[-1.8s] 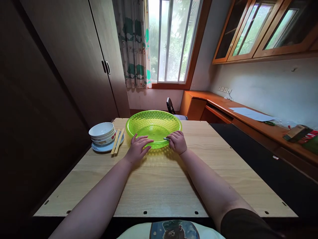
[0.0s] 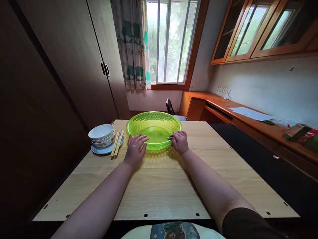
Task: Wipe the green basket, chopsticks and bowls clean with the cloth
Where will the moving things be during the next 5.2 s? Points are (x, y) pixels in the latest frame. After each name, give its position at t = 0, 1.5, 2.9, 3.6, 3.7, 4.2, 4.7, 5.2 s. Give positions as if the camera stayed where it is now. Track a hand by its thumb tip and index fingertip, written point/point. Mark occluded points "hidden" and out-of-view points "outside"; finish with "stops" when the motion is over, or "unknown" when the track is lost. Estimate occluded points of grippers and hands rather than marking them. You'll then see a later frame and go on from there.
blue-grey cleaning cloth: (170, 138) (163, 142) (175, 132) (164, 140) (166, 140) (173, 135) (163, 141) (170, 138)
left hand: (145, 144)/(149, 139) (151, 148)/(153, 145) (146, 143)/(149, 142) (151, 147)/(153, 142) (151, 146)/(153, 142) (150, 146)/(151, 143) (150, 147)/(149, 143) (150, 148)/(148, 145)
right hand: (172, 137)/(169, 138) (165, 143)/(162, 142) (178, 134)/(174, 134) (166, 141)/(164, 140) (168, 140)/(165, 140) (177, 134)/(173, 135) (165, 142)/(163, 142) (173, 136)/(170, 138)

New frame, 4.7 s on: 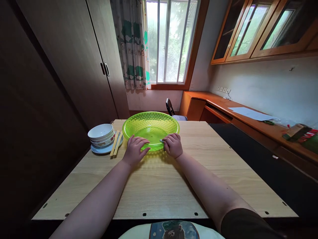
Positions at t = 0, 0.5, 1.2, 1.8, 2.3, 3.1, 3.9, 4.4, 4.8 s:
green plastic basket: (151, 131) (151, 131) (150, 131) (149, 131) (146, 117) (152, 135) stops
blue-grey cleaning cloth: (162, 141) (169, 137) (176, 130) (184, 133) (180, 134) (182, 134) (161, 138) (162, 130) (168, 131)
left hand: (149, 147)/(149, 143) (149, 148)/(147, 145) (143, 147)/(144, 146) (143, 146)/(143, 146) (129, 135)/(130, 133) (135, 141)/(139, 138) (147, 147)/(150, 139) (146, 149)/(149, 138) (142, 148)/(146, 140)
right hand: (164, 142)/(162, 141) (173, 136)/(169, 137) (178, 128)/(176, 129) (182, 131)/(184, 130) (182, 130)/(182, 130) (182, 131)/(183, 131) (164, 133)/(164, 132) (153, 144)/(147, 132) (167, 130)/(162, 120)

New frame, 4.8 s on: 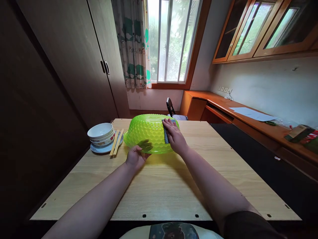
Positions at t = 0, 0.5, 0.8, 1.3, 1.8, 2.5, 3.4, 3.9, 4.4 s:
blue-grey cleaning cloth: (168, 131) (164, 132) (169, 130) (168, 130) (169, 129) (168, 131) (163, 135) stops
left hand: (142, 148)/(146, 140) (141, 148)/(145, 139) (138, 146)/(141, 136) (134, 144)/(138, 135) (133, 144)/(136, 136) (123, 137)/(132, 134) (148, 148)/(152, 142) (144, 148)/(149, 138) (145, 148)/(148, 145)
right hand: (168, 131)/(163, 120) (161, 135)/(160, 121) (168, 130)/(167, 118) (167, 132)/(167, 122) (170, 132)/(167, 123) (171, 145)/(169, 142) (158, 149)/(160, 143) (161, 143)/(159, 126) (156, 144)/(156, 128)

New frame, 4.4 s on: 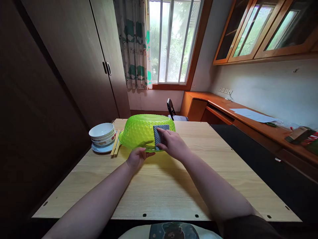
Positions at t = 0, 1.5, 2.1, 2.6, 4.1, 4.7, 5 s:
blue-grey cleaning cloth: (161, 136) (171, 129) (172, 129) (169, 122) (165, 131) stops
left hand: (146, 148)/(149, 145) (142, 146)/(147, 136) (141, 146)/(147, 138) (133, 142)/(138, 135) (145, 147)/(153, 143) stops
right hand: (157, 145)/(157, 128) (172, 130)/(170, 121) (173, 129)/(171, 121) (168, 139)/(170, 132) (164, 136)/(161, 125) (165, 140)/(162, 126) (164, 136)/(161, 124)

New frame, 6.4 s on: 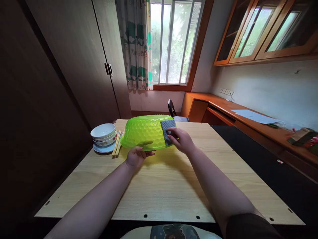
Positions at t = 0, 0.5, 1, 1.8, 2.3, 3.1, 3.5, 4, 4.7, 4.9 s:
blue-grey cleaning cloth: (168, 131) (162, 129) (153, 138) (167, 131) (169, 131) (172, 130) (170, 130) (168, 129) (169, 125) (169, 124)
left hand: (142, 147)/(149, 138) (129, 136)/(139, 135) (150, 151)/(155, 148) (145, 149)/(149, 141) (144, 149)/(149, 138) (143, 149)/(148, 138) (142, 148)/(148, 138) (141, 147)/(147, 137) (133, 142)/(141, 135) (132, 140)/(141, 135)
right hand: (168, 135)/(166, 131) (165, 142)/(169, 137) (156, 153)/(160, 148) (169, 137)/(164, 127) (167, 134)/(164, 123) (171, 131)/(169, 122) (170, 132)/(168, 122) (168, 133)/(165, 125) (170, 139)/(173, 132) (170, 137)/(172, 134)

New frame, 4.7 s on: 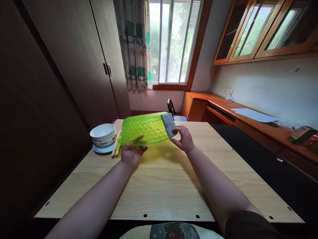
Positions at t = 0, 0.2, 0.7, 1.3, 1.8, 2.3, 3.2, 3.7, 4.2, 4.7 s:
blue-grey cleaning cloth: (168, 125) (168, 124) (163, 127) (159, 134) (169, 128) (169, 129) (167, 129) (170, 126) (166, 125) (157, 130)
left hand: (132, 142)/(140, 135) (131, 140)/(140, 135) (140, 143)/(151, 141) (150, 149)/(153, 146) (146, 147)/(150, 142) (147, 149)/(150, 144) (147, 149)/(151, 143) (142, 147)/(146, 143) (131, 139)/(138, 135) (145, 146)/(152, 145)
right hand: (169, 139)/(172, 131) (170, 136)/(172, 133) (163, 140)/(163, 139) (159, 142)/(157, 133) (169, 133)/(167, 122) (169, 132)/(167, 123) (166, 134)/(163, 124) (169, 131)/(168, 122) (167, 137)/(169, 132) (160, 145)/(160, 143)

